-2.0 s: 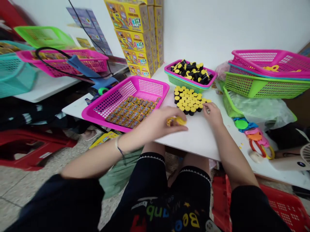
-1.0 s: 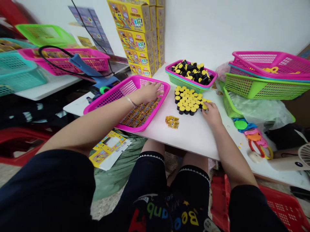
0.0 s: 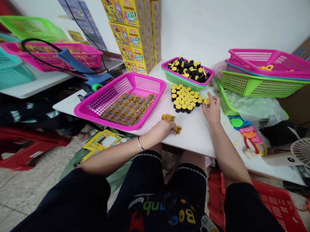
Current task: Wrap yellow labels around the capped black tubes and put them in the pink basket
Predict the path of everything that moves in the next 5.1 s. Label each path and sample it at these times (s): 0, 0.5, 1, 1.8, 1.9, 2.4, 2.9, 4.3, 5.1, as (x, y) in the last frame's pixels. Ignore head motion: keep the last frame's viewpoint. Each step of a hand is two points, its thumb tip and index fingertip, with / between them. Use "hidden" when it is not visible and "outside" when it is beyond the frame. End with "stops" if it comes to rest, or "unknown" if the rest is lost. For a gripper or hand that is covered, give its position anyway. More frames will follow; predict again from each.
black tube with yellow cap: (206, 102) (207, 99) (200, 101) (198, 104) (196, 104) (194, 106) (189, 103) (189, 106) (188, 106)
yellow printed label: (176, 129) (196, 102) (193, 102) (190, 106) (189, 106) (191, 106) (186, 103) (186, 104) (186, 106)
left hand: (175, 131)/(175, 133) (194, 101)/(190, 109) (188, 104)/(194, 98) (195, 110)/(196, 104) (195, 110)/(196, 102) (193, 111)/(198, 99) (194, 107)/(187, 89) (194, 111)/(188, 98) (192, 115)/(193, 102)
right hand: (203, 103)/(207, 93) (207, 98)/(209, 94) (205, 98)/(202, 104) (197, 106)/(199, 101) (194, 108)/(197, 103) (190, 110)/(195, 107) (187, 114)/(190, 102) (188, 114)/(188, 107) (185, 118)/(186, 108)

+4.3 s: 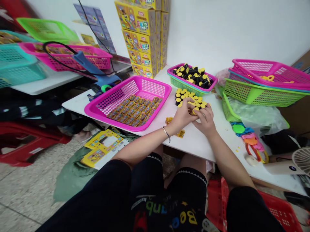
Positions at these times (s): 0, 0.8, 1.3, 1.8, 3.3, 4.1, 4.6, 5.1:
black tube with yellow cap: (194, 110) (193, 111) (152, 86) hidden (152, 98) stops
black tube with yellow cap: hidden hidden (195, 112) (199, 110) (212, 104) (204, 107) (199, 106) (194, 109)
yellow printed label: (191, 109) (191, 111) (151, 86) hidden (152, 98) stops
yellow printed label: hidden hidden hidden hidden (201, 106) (196, 108) (194, 108) (192, 108)
left hand: (198, 116)/(193, 103) (196, 120)/(198, 107) (156, 91)/(155, 90) unknown
right hand: (192, 118)/(192, 111) (189, 122)/(191, 112) (192, 115)/(193, 113) (196, 112)/(199, 113) (219, 102)/(218, 103) (205, 112)/(210, 112) (199, 111)/(203, 104) (194, 117)/(195, 107)

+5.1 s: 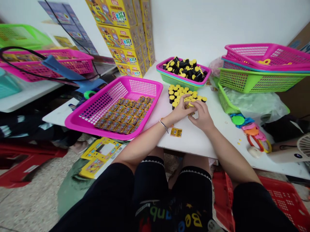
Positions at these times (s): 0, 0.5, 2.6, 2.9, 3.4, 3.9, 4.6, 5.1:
yellow printed label: hidden hidden hidden hidden (181, 142) (194, 98) (193, 102) (194, 106)
small stack of yellow labels: (176, 132) (176, 132) (176, 132) (179, 133) (180, 144) (176, 144) stops
right hand: (190, 114)/(190, 103) (186, 115)/(186, 108) (197, 105)/(198, 103) (196, 106)/(198, 99) (196, 106)/(196, 100) (199, 102)/(203, 96) (206, 101)/(203, 97) (201, 107)/(199, 99)

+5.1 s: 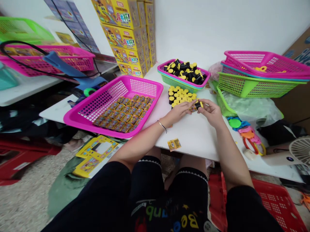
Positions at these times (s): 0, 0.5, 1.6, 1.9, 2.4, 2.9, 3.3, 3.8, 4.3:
black tube with yellow cap: (199, 105) (196, 109) (190, 107) (187, 109) (187, 109) (188, 110) (150, 94) (131, 95) hidden
black tube with yellow cap: hidden hidden hidden hidden hidden hidden hidden (183, 112) (195, 106)
yellow printed label: (193, 108) (189, 111) (187, 107) (186, 109) (186, 109) (186, 110) (146, 95) (130, 96) hidden
left hand: (190, 111)/(196, 100) (193, 115)/(197, 106) (196, 113)/(191, 95) (194, 112)/(186, 92) (195, 111)/(185, 92) (195, 115)/(191, 98) (155, 100)/(154, 97) (136, 94)/(133, 96) (170, 133)/(174, 125)
right hand: (199, 109)/(198, 101) (195, 115)/(197, 107) (189, 116)/(189, 105) (186, 117)/(183, 107) (186, 117)/(185, 111) (189, 116)/(187, 111) (190, 111)/(189, 103) (183, 115)/(183, 112) (192, 108)/(195, 103)

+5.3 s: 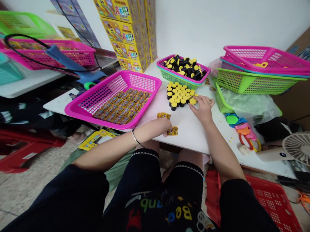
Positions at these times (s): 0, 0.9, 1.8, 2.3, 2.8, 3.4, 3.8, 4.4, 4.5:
black tube with yellow cap: (193, 102) (201, 96) (194, 100) (195, 100) (195, 99) (195, 102) (190, 104) (186, 100) (186, 102)
yellow printed label: (170, 130) (188, 99) (185, 98) (186, 98) (188, 98) (186, 100) (184, 105) (182, 100) (182, 101)
left hand: (169, 135)/(166, 134) (185, 92)/(183, 106) (182, 93)/(185, 101) (182, 92)/(184, 102) (184, 97)/(184, 105) (192, 107)/(189, 96) (191, 110)/(191, 98) (191, 105)/(180, 92) (191, 108)/(185, 96)
right hand: (190, 103)/(192, 98) (202, 100)/(205, 96) (194, 104)/(198, 98) (198, 101)/(198, 97) (197, 101)/(197, 97) (194, 106)/(196, 99) (189, 109)/(191, 101) (183, 110)/(187, 99) (183, 111)/(186, 100)

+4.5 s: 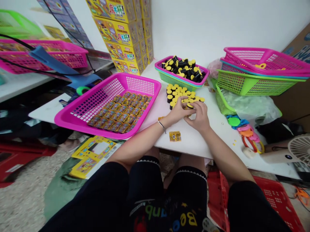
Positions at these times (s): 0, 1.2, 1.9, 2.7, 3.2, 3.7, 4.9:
black tube with yellow cap: (189, 106) (182, 114) (121, 89) hidden hidden hidden hidden
black tube with yellow cap: hidden hidden (180, 116) (192, 109) (192, 109) (200, 101) (198, 106)
yellow printed label: (185, 105) (179, 115) (120, 91) hidden hidden hidden hidden
yellow printed label: hidden hidden hidden (175, 135) (175, 133) (193, 98) (189, 108)
left hand: (195, 112)/(188, 100) (187, 118)/(184, 115) (125, 91)/(123, 87) (178, 152)/(178, 139) (172, 144)/(174, 145) (196, 98)/(188, 102) (188, 100)/(187, 112)
right hand: (186, 115)/(189, 104) (197, 106)/(199, 102) (181, 116)/(179, 113) (191, 109)/(188, 107) (191, 110)/(188, 107) (200, 105)/(198, 99) (199, 109)/(200, 101)

